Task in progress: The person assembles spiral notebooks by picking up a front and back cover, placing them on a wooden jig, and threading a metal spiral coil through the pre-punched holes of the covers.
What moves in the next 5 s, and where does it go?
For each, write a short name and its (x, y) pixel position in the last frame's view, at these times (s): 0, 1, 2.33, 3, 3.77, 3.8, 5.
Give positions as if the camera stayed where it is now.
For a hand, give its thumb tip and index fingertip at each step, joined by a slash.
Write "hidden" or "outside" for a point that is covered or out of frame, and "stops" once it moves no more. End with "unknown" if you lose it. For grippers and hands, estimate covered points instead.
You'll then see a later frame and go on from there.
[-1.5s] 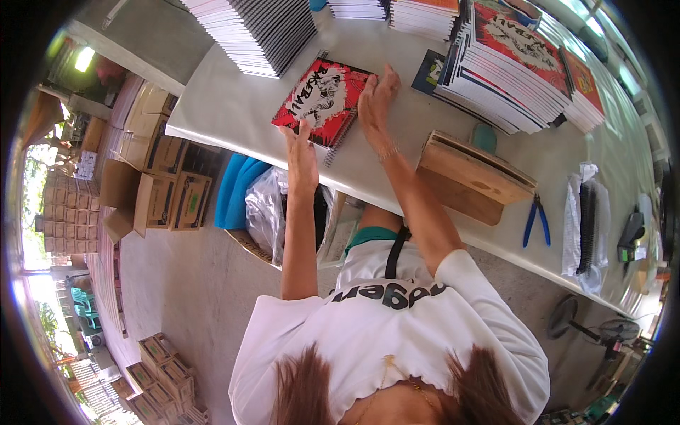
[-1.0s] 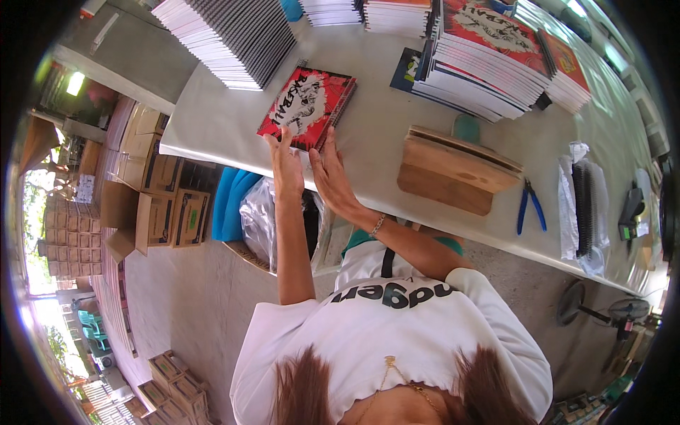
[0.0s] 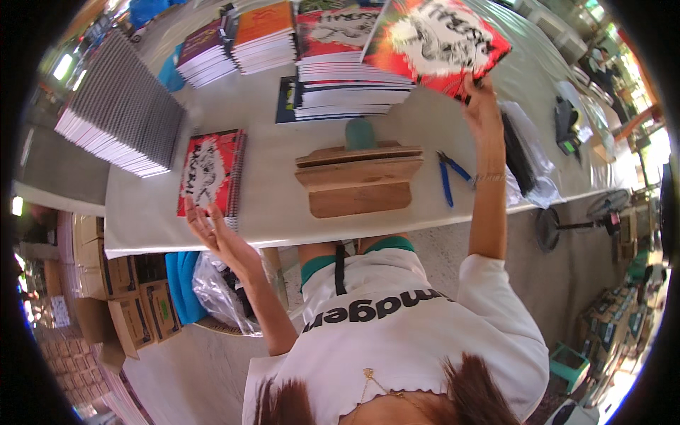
red Baseball notebook: (436, 42) (390, 148) (325, 155) (323, 155) (323, 157) (322, 157) (330, 150)
black spiral coil: hidden hidden (433, 150) (430, 160) (437, 179) (441, 182) (440, 173)
wooden jig: (358, 178) (358, 178) (358, 178) (358, 178) (358, 178) (358, 178) (323, 194)
teal rubber pad: (360, 134) (360, 134) (360, 134) (360, 134) (360, 134) (360, 134) (396, 144)
left hand: (209, 207)/(191, 197) (297, 170)/(274, 149) (404, 168)/(381, 143) (399, 164)/(380, 149) (397, 182)/(400, 164) (397, 181)/(400, 163) (381, 165)/(357, 149)
right hand: (463, 77)/(468, 62) (439, 162)/(446, 142) (423, 158)/(418, 139) (416, 169)/(414, 155) (380, 136)/(370, 125) (372, 138)/(362, 125) (407, 157)/(386, 138)

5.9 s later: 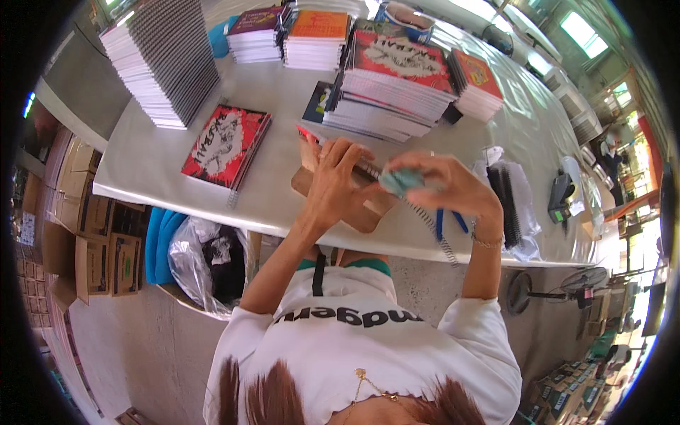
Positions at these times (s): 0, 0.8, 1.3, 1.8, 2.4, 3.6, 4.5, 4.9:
red Baseball notebook: (345, 157) (351, 155) (353, 157) (355, 160) (356, 153) (359, 153) (352, 151) (352, 151)
black spiral coil: (418, 208) (412, 191) (412, 184) (404, 187) (401, 172) (402, 166) (389, 161) (386, 158)
wooden jig: (340, 193) (350, 194) (354, 195) (354, 196) (357, 191) (355, 191) (346, 189) (345, 187)
teal rubber pad: (402, 181) (374, 153) (380, 133) (371, 153) (381, 147) (400, 133) hidden hidden
left hand: (384, 182)/(368, 154) (383, 180)/(369, 143) (366, 165)/(344, 145) (362, 167)/(340, 146) (363, 157)/(336, 127) (352, 148)/(328, 116) (326, 134)/(313, 108) (324, 131)/(315, 108)
right hand: (409, 200)/(395, 167) (387, 162)/(386, 149) (391, 146)/(380, 120) (386, 172)/(367, 147) (392, 145)/(379, 147) (385, 147)/(390, 136) (358, 136)/(357, 135) (362, 143)/(367, 131)

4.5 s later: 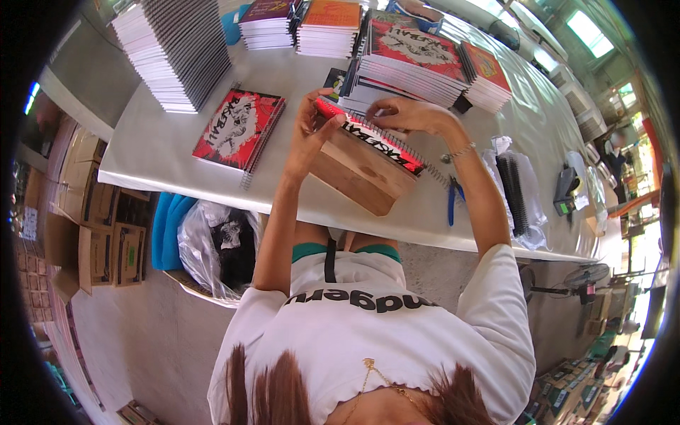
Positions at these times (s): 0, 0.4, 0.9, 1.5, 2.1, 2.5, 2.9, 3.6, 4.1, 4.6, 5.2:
red Baseball notebook: (370, 135) (372, 136) (374, 136) (381, 136) (371, 136) (368, 135) (376, 140) (394, 144) (396, 145) (395, 145) (274, 95)
black spiral coil: (404, 148) (400, 146) (394, 141) (392, 139) (378, 133) (376, 130) (385, 135) (401, 139) (402, 141) (402, 143) (294, 77)
wooden jig: (361, 173) (364, 172) (369, 173) (377, 172) (366, 173) (367, 173) (373, 174) (393, 175) (405, 171) (394, 168) (384, 160)
teal rubber pad: hidden hidden hidden (369, 113) (346, 97) (371, 119) (391, 125) (380, 130) stops
blue-handled pliers: (455, 197) (455, 197) (455, 197) (455, 197) (455, 197) (455, 197) (455, 197) (441, 193) (354, 174) (381, 192) (464, 200)
left hand: (345, 117)/(333, 92) (343, 114)/(335, 92) (338, 111)/(332, 89) (340, 110)/(335, 88) (333, 112)/(328, 87) (327, 110)/(323, 87) (335, 124)/(330, 117) (351, 137)/(348, 126) (347, 147)/(353, 133) (349, 143)/(353, 127) (222, 42)/(228, 27)
right hand: (375, 121)/(373, 121) (378, 129)/(382, 119) (369, 108)/(365, 116) (365, 117)/(356, 103) (367, 119)/(354, 96) (370, 115)/(355, 101) (395, 133)/(387, 115) (428, 189)/(442, 170) (345, 178)/(353, 152) (369, 189)/(372, 170) (456, 195)/(461, 185)

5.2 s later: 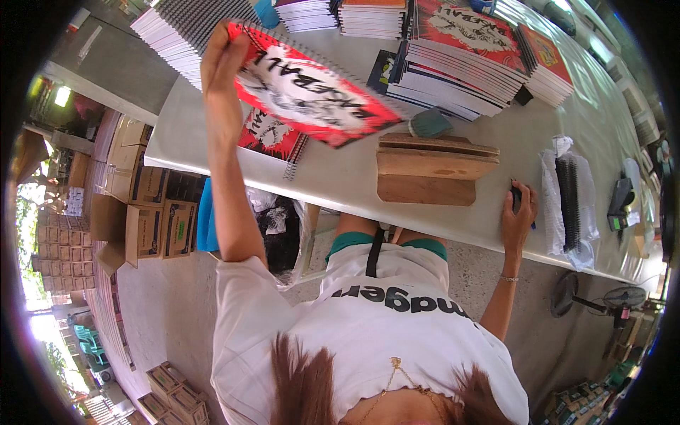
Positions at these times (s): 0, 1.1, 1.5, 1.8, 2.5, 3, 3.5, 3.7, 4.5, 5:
red Baseball notebook: (305, 90) (287, 117) (281, 119) (283, 114) stops
red Baseball notebook: (469, 30) (469, 30) (463, 29) (482, 37) (456, 144) (403, 132) (416, 137) (416, 137) (407, 136) (408, 134)
black spiral coil: (327, 68) (312, 132) stops
black spiral coil: hidden hidden hidden hidden hidden hidden (575, 192) (578, 203) (508, 164) (505, 169)
left hand: (237, 39)/(244, 21) (329, 80)/(331, 81) (320, 76)/(323, 74) (334, 74)/(342, 62) (388, 155)/(371, 121) (372, 135)/(353, 92) (371, 138)/(328, 103) (426, 166)/(411, 128) (475, 163)/(460, 147) (474, 163)/(468, 138)
right hand: (510, 195)/(516, 185) (527, 159)/(532, 148) (522, 43)/(514, 48) (526, 54)/(527, 53) (490, 171)/(502, 149) (578, 182)/(585, 174) (577, 178)/(578, 176) (589, 177)/(590, 174) (494, 166)/(495, 153) (489, 171)/(492, 157)

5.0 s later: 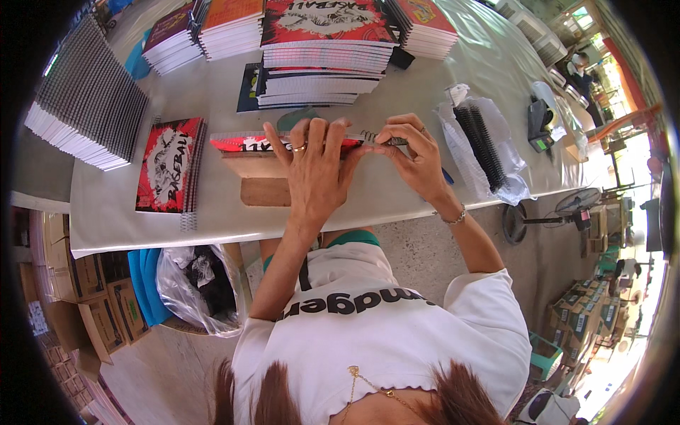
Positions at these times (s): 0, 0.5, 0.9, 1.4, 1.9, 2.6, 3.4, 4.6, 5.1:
black spiral coil: (395, 141) (396, 149) (392, 169) (389, 169) (410, 168) (395, 162) (386, 170) (375, 164) (360, 165)
wooden jig: (276, 178) (276, 178) (276, 178) (270, 177) (270, 181) (275, 184) (278, 182) (289, 187) (296, 188)
teal rubber pad: (297, 118) (297, 118) (297, 118) (296, 125) (368, 135) (396, 110) (371, 133) (339, 143) (321, 129)
left hand: (360, 148)/(345, 125) (357, 155)/(346, 133) (355, 170)/(361, 152) (362, 173)/(359, 152) (364, 171)/(359, 149) (350, 162)/(319, 145) (345, 162)/(316, 142) (331, 157)/(304, 111) (320, 157)/(288, 110)
right hand: (380, 149)/(377, 134) (377, 153)/(370, 138) (381, 155)/(379, 152) (311, 146)/(292, 132) (382, 160)/(369, 132) (400, 106)/(387, 98) (409, 137)/(362, 126) (349, 154)/(336, 134) (342, 132)/(320, 119)

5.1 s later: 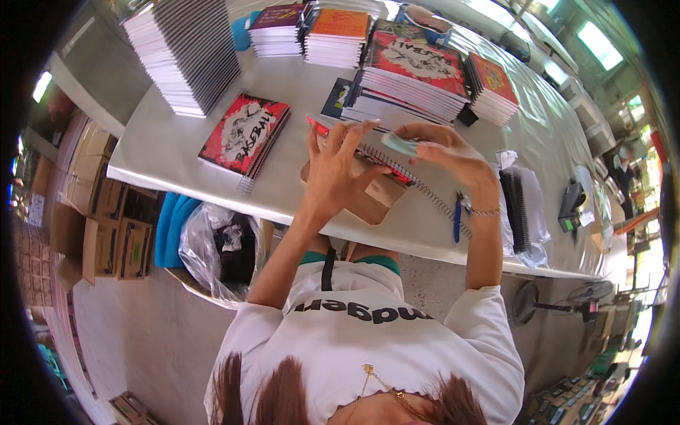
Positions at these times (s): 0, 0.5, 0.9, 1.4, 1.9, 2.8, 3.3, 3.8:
black spiral coil: (419, 184) (410, 173) (410, 168) (406, 165) (393, 163) (380, 149) (370, 142) (385, 150)
wooden jig: (358, 188) (359, 187) (358, 185) (352, 181) (349, 184) (352, 181) (353, 180) (373, 192)
teal rubber pad: (401, 143) (389, 138) (387, 144) (364, 124) (351, 126) (336, 112) (341, 106) (414, 148)
left hand: (386, 169)/(375, 122) (357, 151)/(342, 125) (360, 146)/(334, 116) (347, 142)/(325, 114) (333, 133)/(314, 102) (327, 124)/(318, 100) (324, 122)/(318, 95) (335, 153)/(328, 147)
right hand: (414, 152)/(397, 139) (381, 148)/(377, 133) (384, 143)/(379, 141) (377, 128)/(372, 122) (369, 132)/(346, 120) (349, 101)/(340, 110) (340, 112)/(346, 115) (428, 172)/(435, 148)

